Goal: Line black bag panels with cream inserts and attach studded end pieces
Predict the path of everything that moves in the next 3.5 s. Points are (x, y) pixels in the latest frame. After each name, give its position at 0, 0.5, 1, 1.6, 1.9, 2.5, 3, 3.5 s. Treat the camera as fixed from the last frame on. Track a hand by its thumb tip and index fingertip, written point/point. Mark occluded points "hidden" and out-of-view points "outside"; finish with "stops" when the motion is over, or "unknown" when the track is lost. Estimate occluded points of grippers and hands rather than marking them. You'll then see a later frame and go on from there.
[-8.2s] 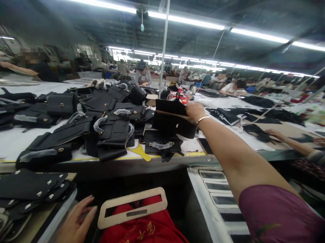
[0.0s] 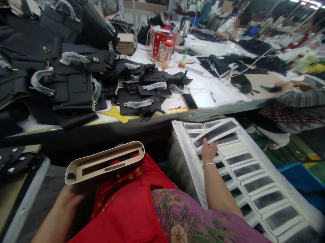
black handbag shell with wrapped handle: (106, 170) (102, 176) (102, 176) (102, 176) (102, 176) (102, 176) (102, 176) (97, 173)
black lining insert with cream-edged base: (215, 134) (206, 111) (112, 124) (61, 150) (75, 150) (100, 148) (91, 144) (91, 163)
right hand: (204, 139)/(205, 143) (215, 113)/(212, 110) (127, 114)/(126, 112) (98, 161)/(75, 106) (110, 152)/(87, 124) (124, 153)/(111, 129) (115, 153)/(102, 131) (113, 165)/(98, 154)

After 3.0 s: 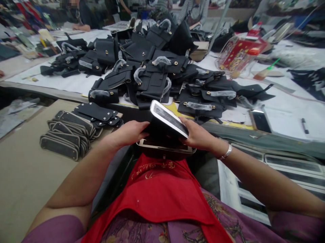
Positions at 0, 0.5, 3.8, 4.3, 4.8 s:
black handbag shell with wrapped handle: (166, 151) (160, 147) (168, 147) (167, 146) (169, 145)
black lining insert with cream-edged base: (168, 125) (159, 138) (168, 144) stops
left hand: (149, 134)/(149, 129) (136, 131)/(136, 124) (142, 139)/(138, 145) (142, 138)/(139, 143) (140, 130)/(139, 143)
right hand: (180, 139)/(177, 118) (173, 147)/(166, 134) (200, 137)/(197, 148) (196, 146)/(197, 153) (190, 145)/(195, 155)

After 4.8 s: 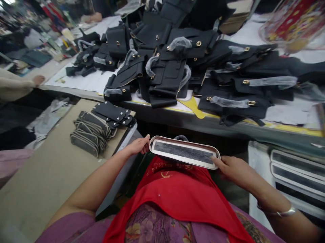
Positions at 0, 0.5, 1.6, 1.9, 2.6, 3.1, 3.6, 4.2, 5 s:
left hand: (150, 136)/(150, 149) (152, 142)/(150, 148) (154, 142)/(149, 148) (156, 143)/(148, 148) (194, 169)/(200, 160) (198, 177)/(205, 163) (176, 150)/(178, 141) (156, 146)/(150, 144) (186, 150)/(194, 150)
right hand: (212, 157)/(217, 170) (213, 159)/(217, 171) (213, 157)/(217, 169) (213, 157)/(217, 169) (216, 158)/(222, 169) (219, 158)/(222, 167) (208, 157)/(220, 166) (207, 155)/(220, 164) (207, 150)/(206, 153)

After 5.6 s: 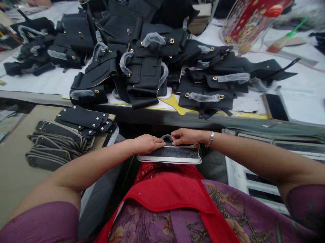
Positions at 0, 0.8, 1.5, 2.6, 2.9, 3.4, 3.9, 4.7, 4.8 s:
black lining insert with cream-edged base: (170, 153) (168, 151) (167, 153) (167, 146) (167, 146) (168, 149) (171, 152) stops
yellow plastic scraper: (174, 103) (174, 103) (174, 103) (174, 103) (174, 103) (174, 103) (172, 101) (193, 105) (210, 118)
right hand: (173, 145)/(177, 143) (182, 144)/(186, 143) (193, 161)/(195, 161) (171, 154)/(167, 159) (160, 153)/(156, 160) (143, 155)/(139, 163) (172, 111)/(177, 104) (198, 114)/(201, 116) (216, 122)/(216, 131)

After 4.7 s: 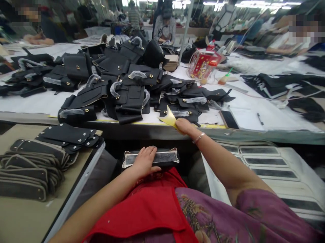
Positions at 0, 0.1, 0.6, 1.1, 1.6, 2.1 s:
black lining insert with cream-edged base: (152, 158) (151, 157) (155, 159) (157, 160) (157, 162) (156, 163)
yellow plastic scraper: (170, 119) (184, 128) (179, 154) (181, 156) (182, 159) (182, 159)
left hand: (161, 168)/(158, 148) (166, 165)/(162, 148) (177, 135)/(175, 146) (175, 138)/(175, 146) (175, 148)/(171, 155) (171, 150)/(166, 158)
right hand: (172, 125)/(176, 126) (185, 130)/(188, 138) (178, 144)/(181, 150) (176, 144)/(179, 149) (174, 148)/(177, 151) (170, 148)/(174, 152)

